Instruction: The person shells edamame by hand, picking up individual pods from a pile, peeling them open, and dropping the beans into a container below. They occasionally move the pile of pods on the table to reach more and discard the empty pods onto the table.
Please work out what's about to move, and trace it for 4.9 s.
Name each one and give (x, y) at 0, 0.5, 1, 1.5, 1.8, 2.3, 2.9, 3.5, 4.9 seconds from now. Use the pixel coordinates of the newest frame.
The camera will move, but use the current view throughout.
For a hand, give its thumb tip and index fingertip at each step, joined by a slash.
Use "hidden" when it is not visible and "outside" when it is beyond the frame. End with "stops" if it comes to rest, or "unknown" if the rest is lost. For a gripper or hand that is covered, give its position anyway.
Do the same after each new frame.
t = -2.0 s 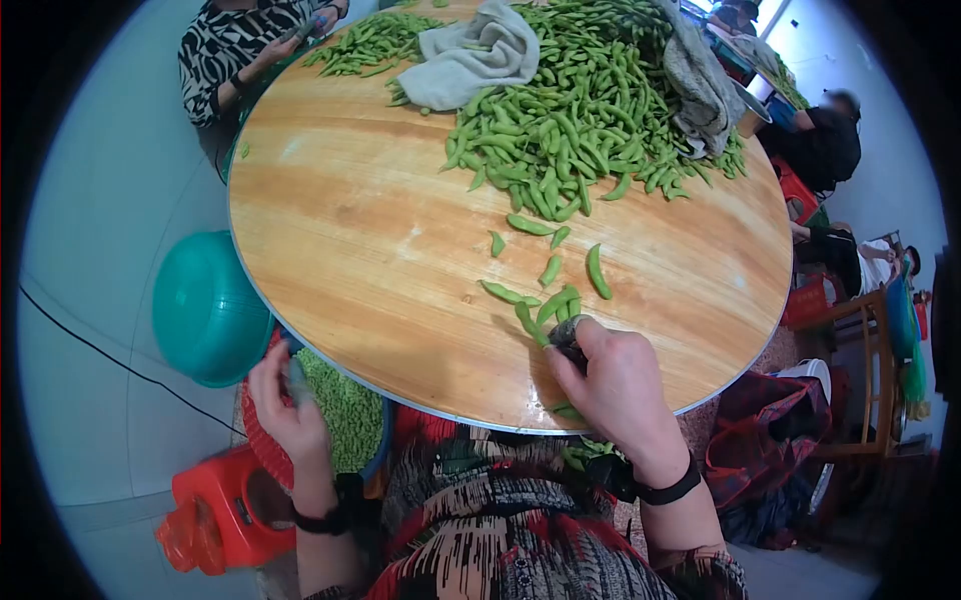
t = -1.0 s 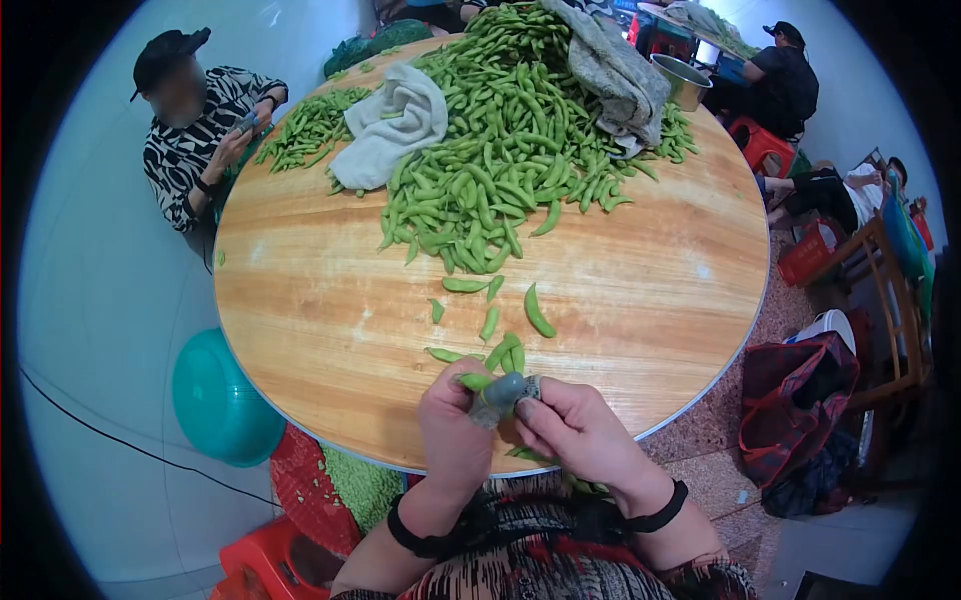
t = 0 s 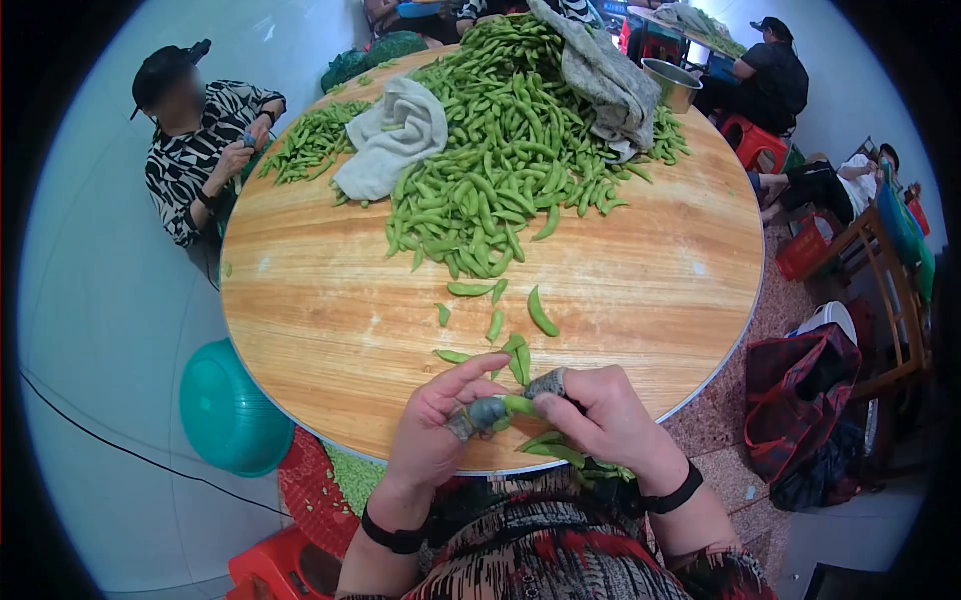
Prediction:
green edamame pod: (517, 405) (514, 379) (478, 385) (487, 390) (496, 389) (496, 392) (475, 402) (563, 427) hidden
green edamame pod: (508, 349) (508, 349) (508, 349) (508, 349) (508, 349) (508, 349) (508, 349) (505, 360) (492, 411)
handful of shelled beans: hidden hidden hidden hidden (474, 404) (460, 422) hidden hidden hidden
left hand: (499, 409)/(499, 356) (503, 398)/(518, 371) (496, 394)/(496, 381) (509, 404)/(492, 377) (507, 414)/(505, 383) (496, 416)/(494, 405) (479, 421)/(481, 398) (475, 392)/(484, 361) (471, 397)/(485, 387)
right hand: (536, 414)/(543, 408) (523, 397)/(524, 391) (520, 410)/(522, 438) (514, 414)/(528, 412) (520, 407)/(521, 414) (522, 412)/(537, 411) (505, 432)/(519, 430) (526, 367)/(536, 376) (511, 417)/(515, 442)

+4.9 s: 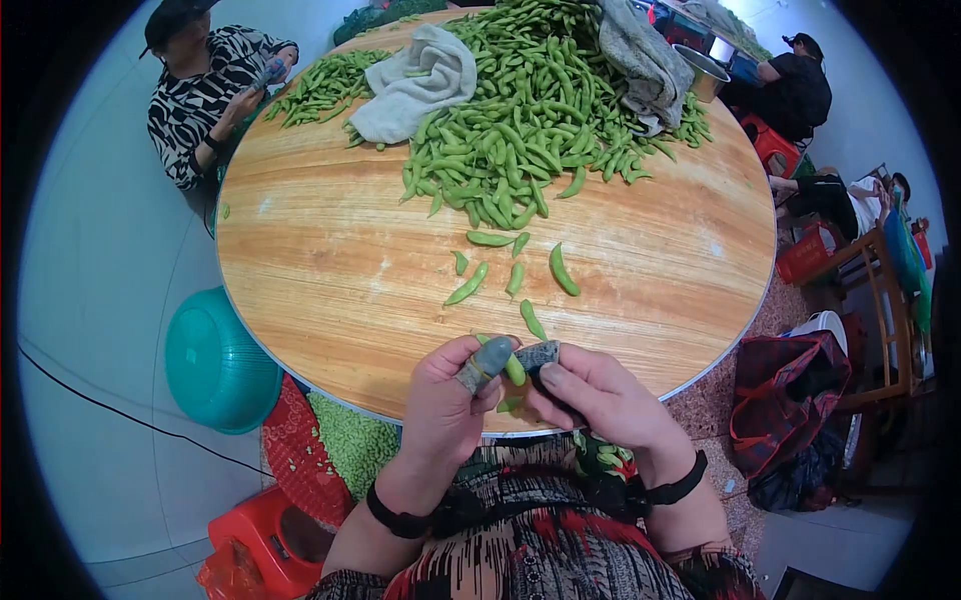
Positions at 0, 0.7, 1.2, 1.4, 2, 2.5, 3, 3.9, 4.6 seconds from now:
green edamame pod: (512, 366) (515, 352) (506, 369) (504, 374) (545, 397) hidden hidden hidden hidden
slender green edamame pod: (467, 285) (467, 285) (467, 285) (467, 285) (484, 296) (515, 370) (525, 375) (506, 337) (501, 362)
handful of shelled beans: hidden (493, 366) (489, 377) (488, 381) (485, 393) hidden hidden (485, 350) hidden
left hand: (495, 348)/(509, 340) (540, 373)/(546, 346) (489, 381)/(516, 341) (484, 380)/(496, 343) (523, 419)/(529, 386) (495, 344)/(504, 343) (514, 351)/(516, 355) (504, 350)/(506, 285) (492, 362)/(493, 326)
right hand: (539, 372)/(540, 399) (542, 370)/(538, 382) (531, 351)/(544, 350) (517, 348)/(525, 338) (518, 315)/(522, 301) (548, 371)/(536, 401) (544, 371)/(532, 392) (531, 313)/(528, 325) (517, 324)/(519, 326)

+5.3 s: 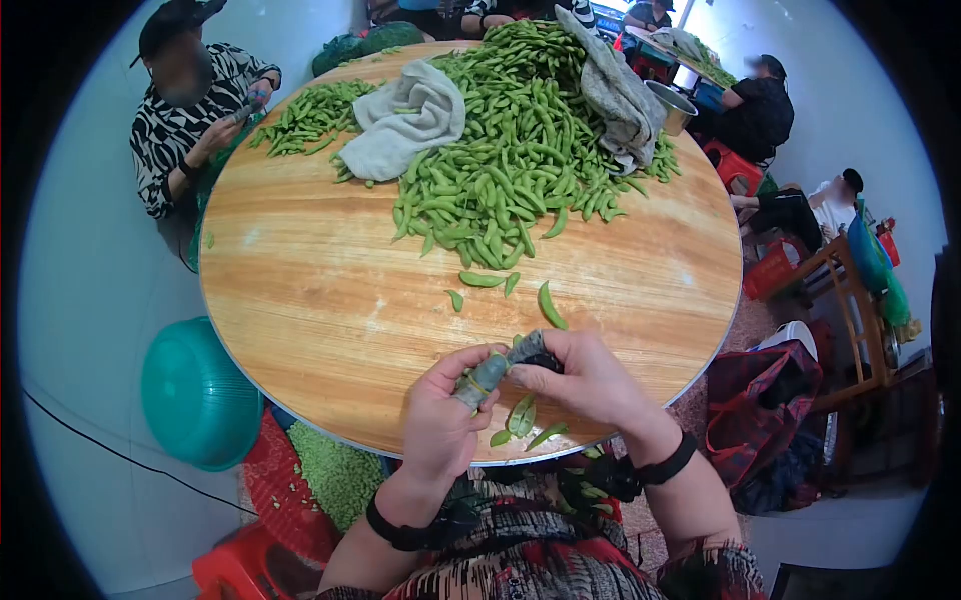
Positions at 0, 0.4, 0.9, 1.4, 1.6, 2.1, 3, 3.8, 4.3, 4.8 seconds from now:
short green edamame pod: (506, 361) (515, 390) (508, 378) (485, 380) hidden hidden hidden hidden hidden hidden
tiny green edamame pod: (455, 300) (455, 300) (455, 300) (455, 300) (453, 298) (506, 387) hidden hidden hidden hidden
green edamame pod: (522, 348) (522, 348) (522, 348) (522, 348) (522, 348) (522, 348) (515, 349) (501, 377) (507, 380) (540, 398)
handful of shelled beans: hidden (471, 390) (487, 388) (448, 376) (425, 364) (468, 389) (467, 390) (470, 399) (481, 400) hidden
left hand: (491, 388)/(496, 348) (507, 377)/(504, 364) (527, 390)/(517, 369) (470, 382)/(468, 351) (445, 371)/(438, 342) (488, 398)/(498, 364) (490, 394)/(495, 363) (512, 390)/(503, 382) (518, 407)/(515, 379) (283, 471)/(278, 458)
right hand: (512, 375)/(515, 372) (539, 388)/(544, 416) (538, 389)/(533, 402) (494, 389)/(510, 389) (467, 310)/(475, 308) (519, 404)/(528, 402) (534, 364)/(548, 368) (538, 396)/(534, 422) (532, 394)/(530, 410) (559, 413)/(553, 403)

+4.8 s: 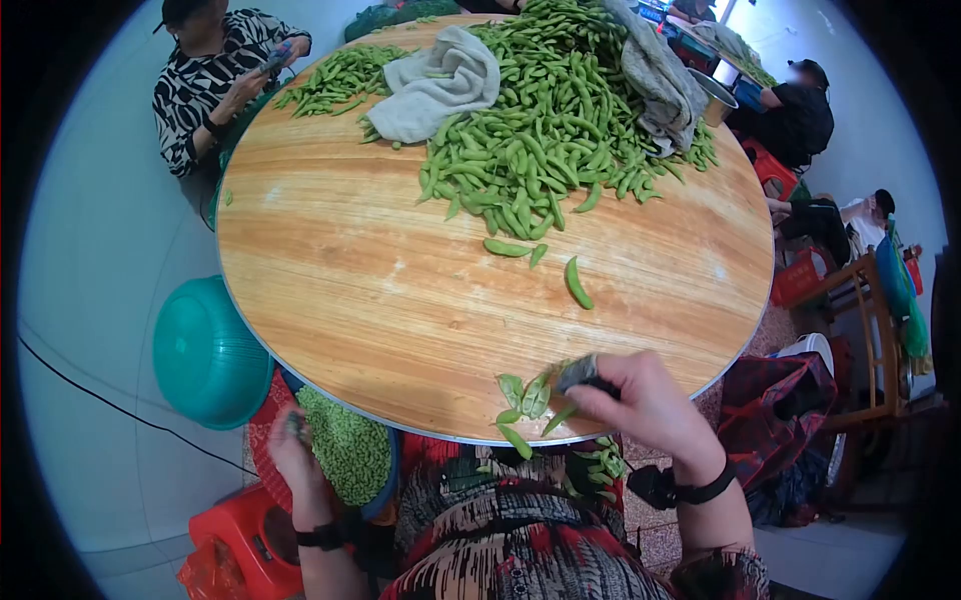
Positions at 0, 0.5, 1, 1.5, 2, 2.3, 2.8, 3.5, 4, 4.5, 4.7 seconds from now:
green edamame pod: (559, 378) (594, 378) hidden hidden hidden hidden hidden hidden hidden hidden hidden
long curved edamame pod: (577, 283) (550, 270) (554, 330) (551, 342) (545, 323) (573, 365) (540, 335) (534, 344) (542, 335) (549, 393) (556, 391)
left hand: (285, 433)/(282, 420) (480, 385)/(487, 340) (550, 349)/(550, 340) (560, 359)/(561, 344) (557, 366)/(540, 316) (570, 388)/(548, 299) (556, 350)/(561, 329) (561, 372)/(561, 355) (539, 360)/(541, 304) (547, 371)/(554, 360) (545, 377)/(552, 370)
right hand: (577, 396)/(571, 385) (568, 283)/(569, 271) (608, 332)/(595, 365) (577, 370)/(569, 394) (568, 355)/(564, 369) (580, 350)/(578, 345) (582, 358)/(571, 379) (574, 377)/(564, 395) (576, 351)/(586, 361) (563, 392)/(564, 413) (559, 388)/(558, 412)

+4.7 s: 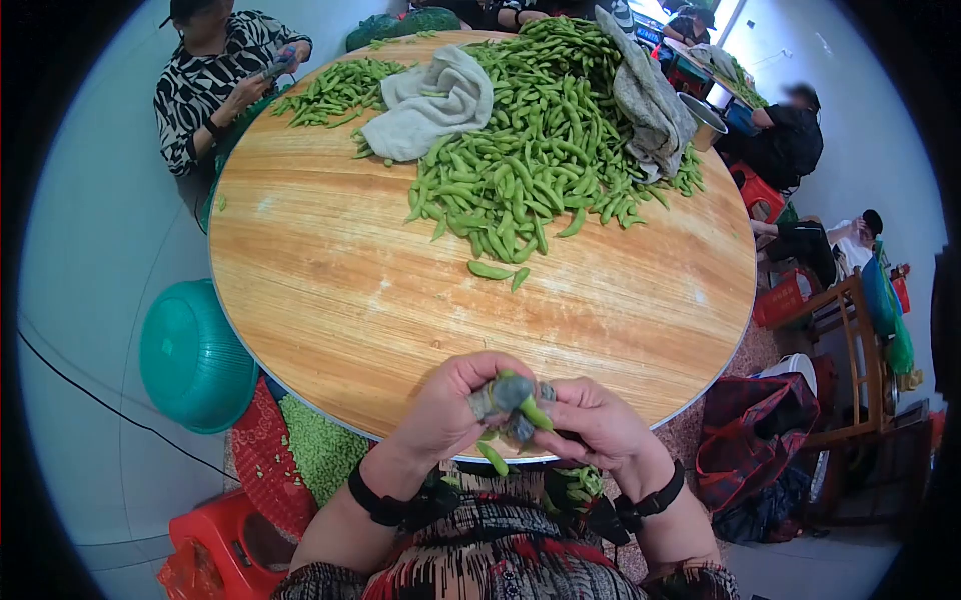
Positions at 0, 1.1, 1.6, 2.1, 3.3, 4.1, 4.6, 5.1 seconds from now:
small green edamame pod: (520, 279) (524, 400) (519, 396) (526, 410) hidden hidden hidden hidden
plump green edamame pod: (490, 270) (490, 270) (490, 270) (490, 270) (508, 384) (511, 366) (525, 360) (555, 420)
left hand: (521, 398)/(529, 391) (502, 391)/(511, 370) (508, 388)/(511, 379) (518, 396)/(522, 399) (495, 372)/(497, 364) (537, 377)/(529, 367) (528, 374)/(529, 334) (540, 404)/(550, 374)
right hand: (534, 409)/(533, 431) (527, 387)/(532, 410) (548, 402)/(544, 436) (539, 409)/(531, 427) (543, 390)/(541, 422) (537, 383)/(537, 396) (546, 345)/(541, 339) (561, 365)/(561, 372)

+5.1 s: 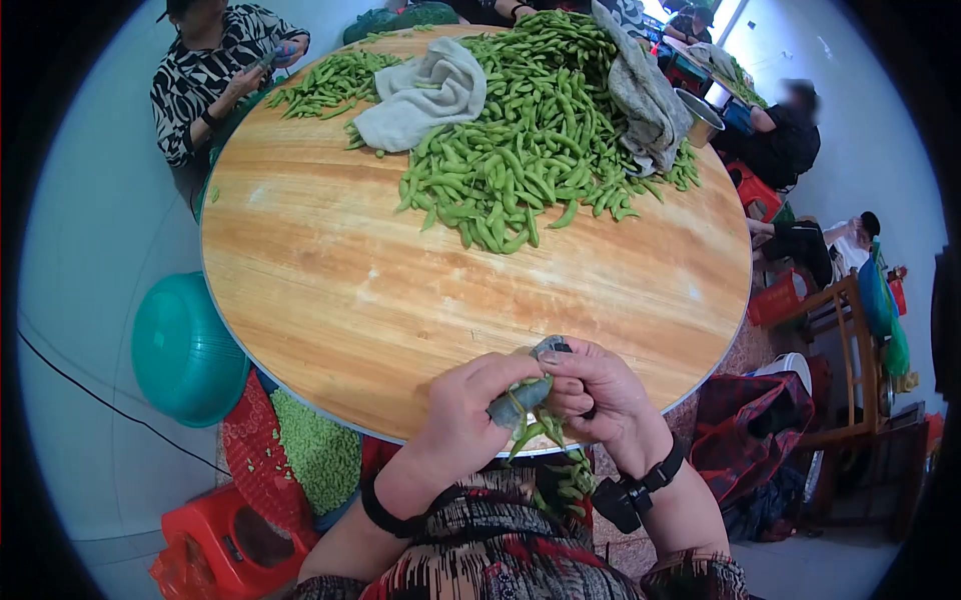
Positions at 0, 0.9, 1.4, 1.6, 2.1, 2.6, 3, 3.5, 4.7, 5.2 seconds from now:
bunch of edamame pods: (503, 202) (503, 202) (503, 205) (499, 272) (522, 299) stops
green edamame pod: hidden hidden hidden hidden (552, 318) (544, 360) (535, 399) (517, 375) hidden hidden
green edamame pod: hidden hidden hidden hidden hidden hidden hidden hidden (528, 375) (547, 400)
left hand: (527, 395)/(537, 364) (250, 396)/(241, 386) (443, 338)/(433, 275) (480, 382)/(473, 317) (477, 396)/(483, 362) (546, 375)/(551, 356) (527, 381)/(524, 376) (533, 392)/(538, 377) (558, 484)/(584, 457) (548, 383)/(550, 353)
right hand: (549, 355)/(549, 363) (524, 423)/(518, 409) (523, 184)/(534, 166) (523, 267)/(530, 238) (595, 347)/(596, 331) (569, 384)/(567, 376) (560, 395)/(554, 420) (543, 398)/(538, 411) (574, 368)/(584, 359) (558, 396)/(557, 395)

